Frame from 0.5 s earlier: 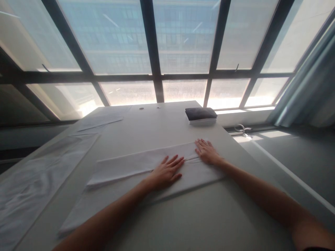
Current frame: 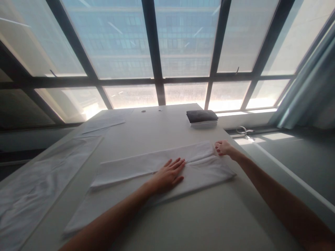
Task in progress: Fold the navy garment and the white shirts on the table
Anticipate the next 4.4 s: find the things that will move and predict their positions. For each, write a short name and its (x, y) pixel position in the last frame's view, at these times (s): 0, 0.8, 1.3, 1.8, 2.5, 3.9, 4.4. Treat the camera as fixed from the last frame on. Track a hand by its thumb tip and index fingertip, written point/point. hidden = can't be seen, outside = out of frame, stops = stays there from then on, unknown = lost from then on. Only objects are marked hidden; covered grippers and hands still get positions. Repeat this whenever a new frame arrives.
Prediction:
white shirt: (160, 178) (160, 177) (161, 176) (153, 182) (150, 179) (145, 181) (147, 180)
left hand: (184, 178)/(187, 162) (185, 177)/(188, 162) (191, 162)/(188, 152) (170, 139)/(177, 140) (176, 159)/(175, 154) (170, 190)/(183, 183) (159, 186)/(172, 173)
right hand: (213, 145)/(214, 148) (207, 148)/(207, 152) (204, 143)/(202, 144) (178, 145)/(181, 145) (177, 153)/(174, 147) (196, 191)/(184, 172) (198, 193)/(185, 179)

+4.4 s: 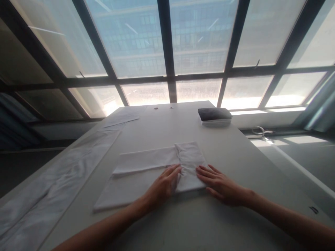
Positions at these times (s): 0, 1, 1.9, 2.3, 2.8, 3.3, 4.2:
left hand: (170, 179)/(183, 168) (192, 181)/(195, 166) (194, 182)/(190, 163) (182, 157)/(184, 147) (179, 157)/(179, 149) (172, 152)/(176, 148) (179, 169)/(181, 170)
right hand: (208, 190)/(195, 175) (195, 138)/(192, 139) (182, 153)/(178, 147) (184, 153)/(178, 148) (204, 143)/(202, 139) (185, 169)/(182, 156) (185, 164)/(183, 167)

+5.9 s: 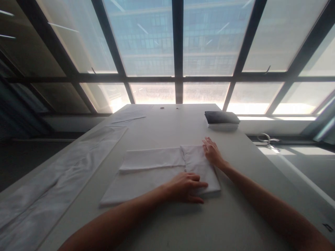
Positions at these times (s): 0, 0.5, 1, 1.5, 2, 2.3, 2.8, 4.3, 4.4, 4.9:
white shirt: (164, 172) (164, 172) (164, 172) (164, 172) (164, 172) (164, 172) (164, 175) (181, 172) stops
left hand: (203, 204)/(208, 188) (204, 192)/(205, 192) (201, 183)/(200, 186) (174, 156)/(173, 149) (134, 162)/(132, 154) (126, 157)/(123, 161) (129, 168)/(120, 171) (175, 189)/(179, 169) (171, 201)/(177, 174) (162, 193)/(170, 175)
right hand: (204, 146)/(202, 141) (204, 166)/(202, 156) (186, 160)/(185, 149) (187, 163)/(186, 153) (187, 163)/(186, 154) (187, 164)/(185, 154) (187, 163)/(186, 154) (186, 163)/(184, 153) (186, 164)/(183, 154) (185, 165)/(182, 155)

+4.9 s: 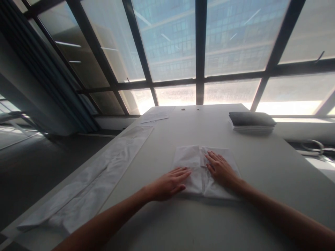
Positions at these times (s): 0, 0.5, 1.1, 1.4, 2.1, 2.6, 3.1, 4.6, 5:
white shirt: (204, 172) (204, 172) (204, 172) (204, 172) (204, 172) (207, 170) (206, 168) (185, 173) (183, 173)
left hand: (187, 187)/(194, 172) (195, 161)/(195, 152) (200, 158)/(198, 148) (206, 169)/(203, 154) (210, 179)/(205, 160) (211, 184)/(209, 163) (210, 183)/(205, 159) (178, 162)/(183, 155) (179, 161)/(180, 153)
right hand: (208, 164)/(205, 155) (208, 163)/(205, 153) (208, 163)/(205, 153) (208, 163)/(205, 153) (233, 153)/(236, 158) (229, 161)/(226, 159) (218, 152)/(215, 150) (181, 150)/(184, 145) (186, 149)/(185, 143)

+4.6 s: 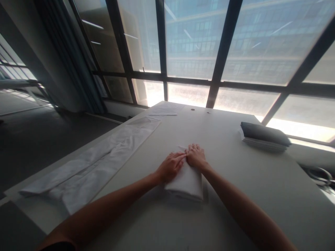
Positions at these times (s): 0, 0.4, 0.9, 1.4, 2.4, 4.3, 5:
white shirt: (186, 174) (183, 174) (184, 168) (206, 161) (206, 160) (270, 128) (270, 128)
left hand: (183, 162)/(188, 156) (182, 161)/(184, 153) (181, 151)/(183, 146) (189, 149)/(190, 146) (190, 158)/(191, 154) (245, 134)/(242, 131) (208, 143)/(210, 139)
right hand: (186, 150)/(189, 146) (192, 150)/(191, 144) (184, 194)/(172, 181) (229, 161)/(221, 158) (230, 166)/(224, 164) (283, 137)/(281, 135) (221, 146)/(222, 142)

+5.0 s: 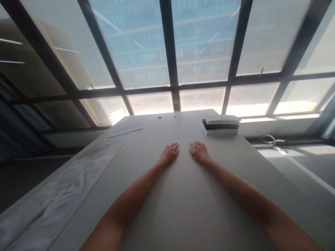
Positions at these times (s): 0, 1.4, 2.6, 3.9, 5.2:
white shirt: (65, 188) (46, 219) (163, 182) (164, 179) (169, 159)
left hand: (178, 150)/(179, 144) (66, 213)/(74, 199) (177, 161)/(178, 158) (159, 132)/(159, 129) (168, 163)/(165, 154)
right hand: (190, 149)/(191, 144) (173, 162)/(171, 157) (177, 157)/(175, 151) (175, 157)/(173, 152) (169, 154)/(169, 146)

